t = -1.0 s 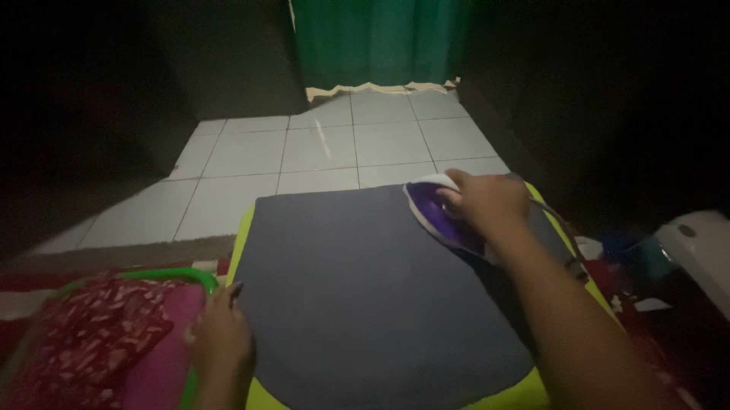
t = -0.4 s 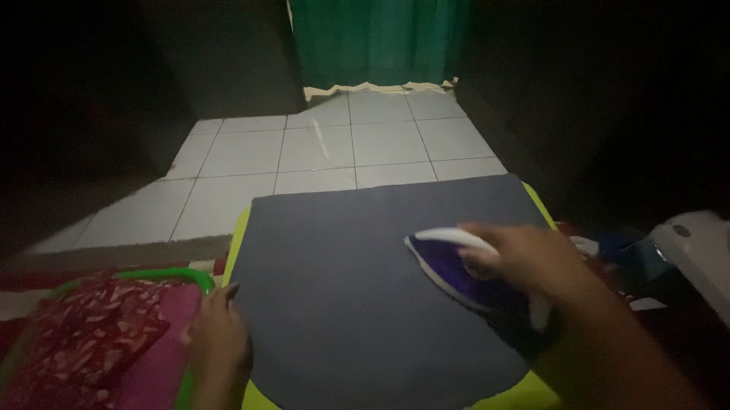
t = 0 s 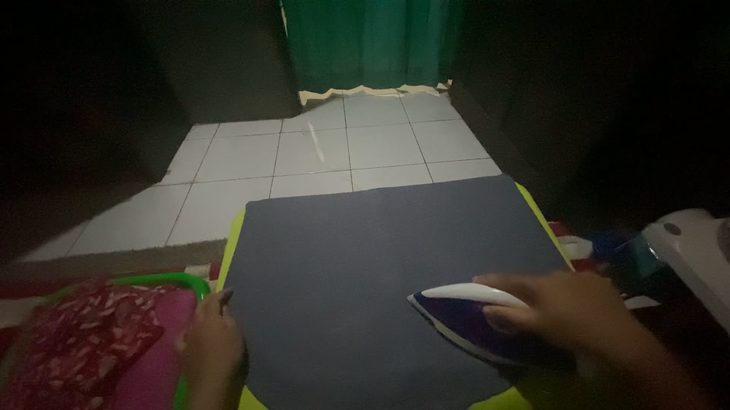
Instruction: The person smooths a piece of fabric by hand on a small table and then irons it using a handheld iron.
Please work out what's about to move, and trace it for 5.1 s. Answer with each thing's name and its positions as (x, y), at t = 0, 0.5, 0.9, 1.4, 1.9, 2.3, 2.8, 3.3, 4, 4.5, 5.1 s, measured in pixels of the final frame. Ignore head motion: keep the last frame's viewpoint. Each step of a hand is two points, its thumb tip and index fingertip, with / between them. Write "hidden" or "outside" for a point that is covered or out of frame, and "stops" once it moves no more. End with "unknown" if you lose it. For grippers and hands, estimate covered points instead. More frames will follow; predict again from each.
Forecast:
purple and white iron: (490, 325) (455, 261) (431, 215) (479, 202) (504, 249) (487, 310) (473, 234) (474, 261) (458, 292) (420, 228) (407, 290)
right hand: (491, 311)/(484, 283) (447, 240)/(456, 214) (421, 188)/(438, 177) (477, 171)/(501, 171) (504, 216)/(522, 209) (492, 298)/(490, 268) (469, 209)/(489, 197) (468, 233)/(478, 216) (460, 280)/(464, 252) (410, 205)/(423, 190) (399, 277)/(398, 253)

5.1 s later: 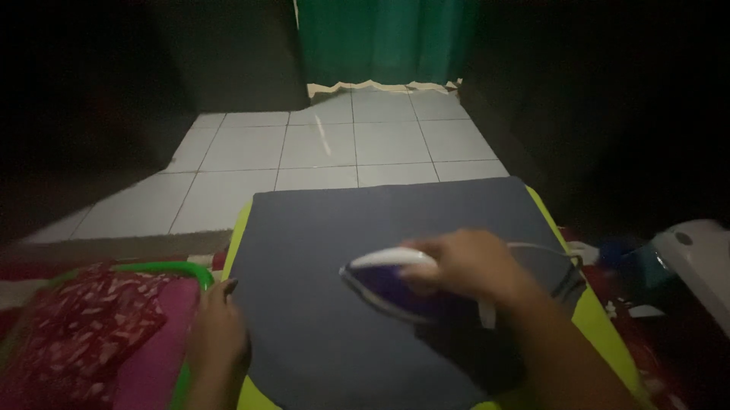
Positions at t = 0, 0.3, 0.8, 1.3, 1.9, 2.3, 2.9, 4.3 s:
purple and white iron: (415, 286) (413, 325) (409, 325) (348, 368) (348, 369) (402, 294) (467, 230) (626, 304)
left hand: (226, 301)/(230, 286) (226, 299)/(231, 286) (227, 296)/(229, 285) (231, 297)/(228, 285) (231, 297)/(229, 286) (231, 299)/(229, 289) (233, 296)/(229, 285) (512, 363)/(498, 313)
right hand: (408, 272)/(407, 249) (406, 313)/(399, 284) (406, 316)/(399, 289) (337, 376)/(337, 347) (331, 376)/(331, 337) (393, 274)/(408, 248) (463, 204)/(489, 197) (655, 320)/(687, 331)

